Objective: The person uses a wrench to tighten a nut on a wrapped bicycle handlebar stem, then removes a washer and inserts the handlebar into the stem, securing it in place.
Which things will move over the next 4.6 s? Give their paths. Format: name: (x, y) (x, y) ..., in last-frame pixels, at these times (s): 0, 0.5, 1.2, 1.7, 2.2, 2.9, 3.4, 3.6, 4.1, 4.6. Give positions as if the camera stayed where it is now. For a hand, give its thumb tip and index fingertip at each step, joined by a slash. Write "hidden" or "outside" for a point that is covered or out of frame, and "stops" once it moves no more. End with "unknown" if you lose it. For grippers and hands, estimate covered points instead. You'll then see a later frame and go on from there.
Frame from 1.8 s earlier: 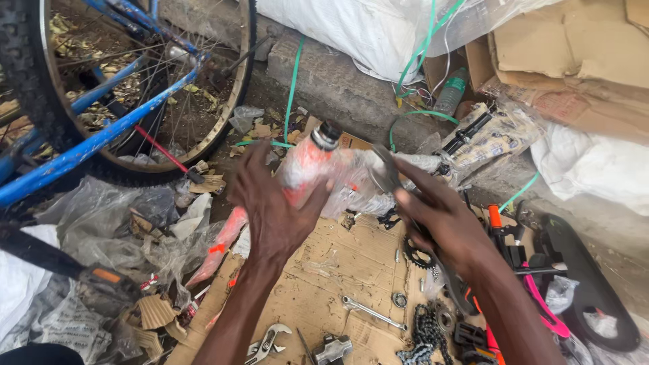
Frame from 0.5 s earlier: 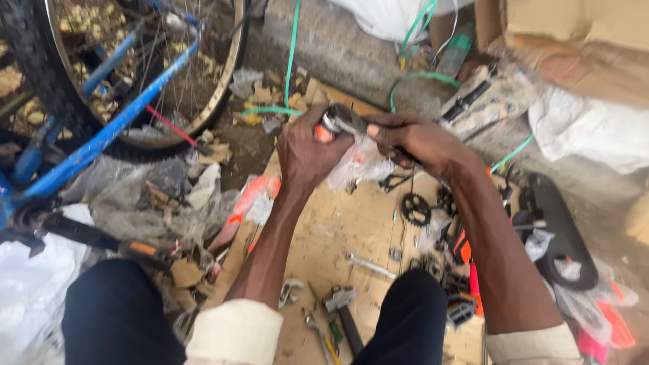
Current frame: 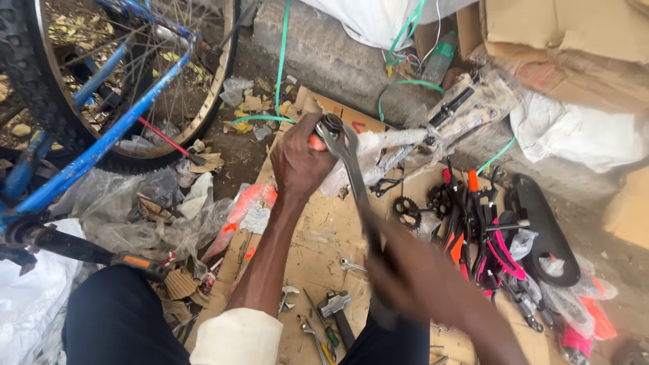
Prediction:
plastic-wrapped orange bicycle frame with fork: (363, 155) (353, 150) (347, 157) (348, 155) (351, 156) (358, 156) (350, 157) stops
large dark double-ended wrench: (364, 211) (310, 344) (300, 328) (296, 319) (297, 301) (417, 235) (444, 216) (444, 187) (395, 160) (390, 176)
left hand: (341, 135)/(326, 121) (336, 123)/(319, 114) (337, 131)/(329, 119) (335, 120)/(323, 105) (337, 124)/(310, 88) (340, 121)/(310, 93) (340, 123)/(316, 106) (335, 122)/(321, 117) (332, 136)/(324, 119) (335, 142)/(325, 118)
right hand: (371, 260)/(368, 201) (297, 264)/(297, 236) (294, 318)/(300, 313) (285, 325)/(299, 313) (292, 303)/(302, 299) (443, 243)/(425, 229) (483, 232)/(453, 216) (476, 197)/(459, 187) (422, 160)/(409, 159) (417, 179)/(403, 175)

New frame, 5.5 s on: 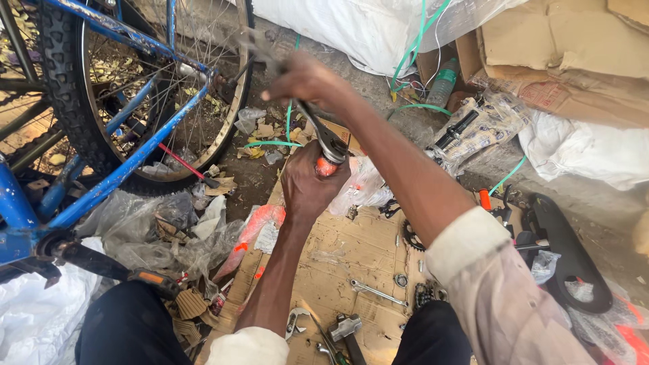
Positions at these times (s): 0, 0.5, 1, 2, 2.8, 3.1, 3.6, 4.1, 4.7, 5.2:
large dark double-ended wrench: (302, 103) (390, 180) (362, 200) (406, 178) (423, 197) (403, 158) (389, 174) (347, 215) (346, 236) (330, 332)
left hand: (346, 159)/(330, 148) (345, 164)/(331, 142) (344, 160)/(327, 142) (346, 161)/(329, 143) (346, 157)/(328, 148) (346, 156)/(331, 144) (346, 158)/(330, 141) (317, 200)/(292, 196) (312, 200)/(288, 194) (297, 206)/(280, 185)
right hand: (268, 92)/(274, 84) (404, 166)/(397, 170) (349, 187)/(353, 175) (398, 164)/(398, 161) (429, 179)/(418, 184) (411, 153)/(409, 149) (393, 165)/(390, 164) (325, 185)/(333, 178) (319, 242)/(327, 230) (375, 335)/(341, 335)

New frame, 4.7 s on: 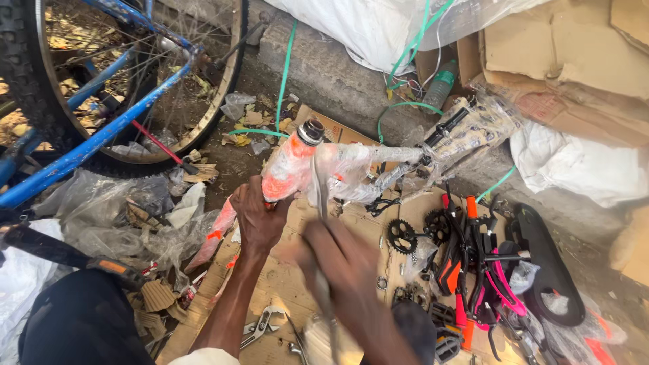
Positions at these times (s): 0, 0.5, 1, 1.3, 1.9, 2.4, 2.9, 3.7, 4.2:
plastic-wrapped orange bicycle frame with fork: (347, 167) (339, 168) (356, 182) (348, 173) (347, 172) (344, 175) (344, 178) stops
large dark double-ended wrench: (323, 238) (303, 333) (359, 318) (387, 245) (384, 152) (382, 163) (361, 197) (387, 174) (381, 180)
left hand: (296, 195)/(270, 187) (280, 200)/(263, 177) (289, 220)/(280, 197) (284, 205)/(271, 186) (287, 203)/(271, 188) (288, 207)/(272, 189) (294, 215)/(278, 198) (289, 206)/(274, 196) (289, 212)/(274, 199)
right hand: (294, 243)/(304, 231) (349, 339)/(314, 336) (354, 328)/(347, 294) (374, 262)/(383, 228) (366, 149)/(357, 137) (357, 157)/(351, 142) (353, 204)/(364, 186) (374, 168)/(366, 158) (364, 177)/(380, 195)

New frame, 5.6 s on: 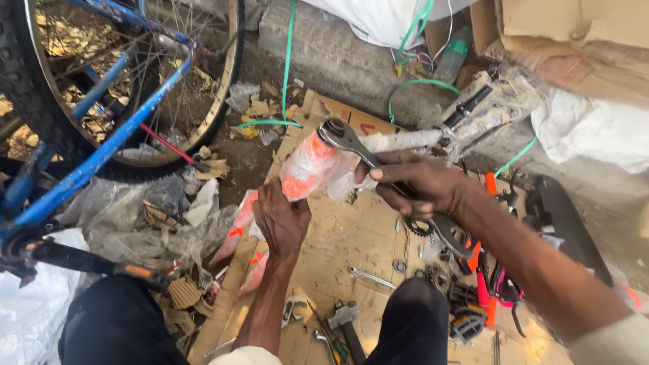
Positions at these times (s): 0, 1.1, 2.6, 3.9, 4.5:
plastic-wrapped orange bicycle frame with fork: (349, 162) (349, 165) (368, 160) (381, 171) (373, 164)
large dark double-ended wrench: (396, 187) (402, 186) (382, 212) (359, 250) (359, 250)
left hand: (299, 201)/(281, 182) (304, 194)/(283, 185) (306, 202)/(293, 190) (291, 184)/(325, 190) (306, 170)/(316, 179)
right hand: (375, 167)/(359, 179) (383, 156)/(364, 163) (376, 176)/(371, 203) (385, 137)/(385, 113) (363, 134)/(368, 129)

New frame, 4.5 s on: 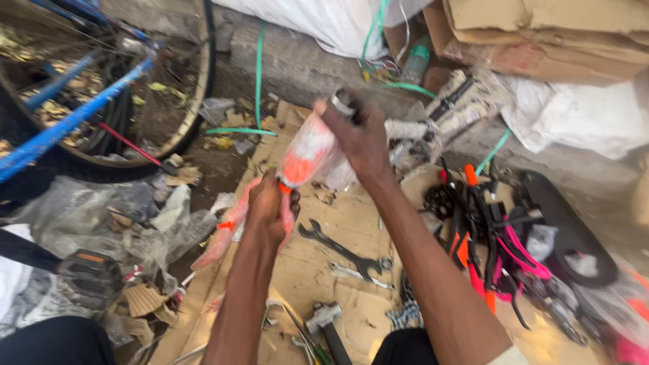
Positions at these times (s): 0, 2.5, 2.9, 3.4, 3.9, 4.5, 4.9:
plastic-wrapped orange bicycle frame with fork: (340, 147) (316, 140) (325, 144) (334, 131) (350, 135) (315, 133) (313, 140)
left hand: (275, 164)/(288, 174) (292, 171)/(274, 176) (302, 170)/(289, 175) (300, 170)/(281, 166) (286, 173)/(267, 162) (275, 169)/(245, 142) (283, 171)/(252, 145)

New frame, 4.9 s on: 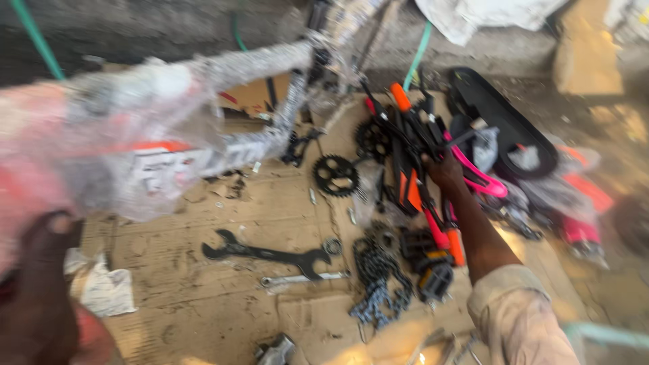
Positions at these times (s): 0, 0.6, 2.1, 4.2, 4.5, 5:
plastic-wrapped orange bicycle frame with fork: (147, 132) (140, 134) (180, 126) (207, 126) (209, 118) (198, 128)
black handlebar with orange grips: (431, 167) (463, 154) hidden hidden hidden hidden
left hand: (111, 207)/(6, 192) (96, 217)/outside (144, 186)/(74, 185) outside outside outside
right hand: (419, 152)/(439, 142) (460, 143)/(463, 145) outside unknown

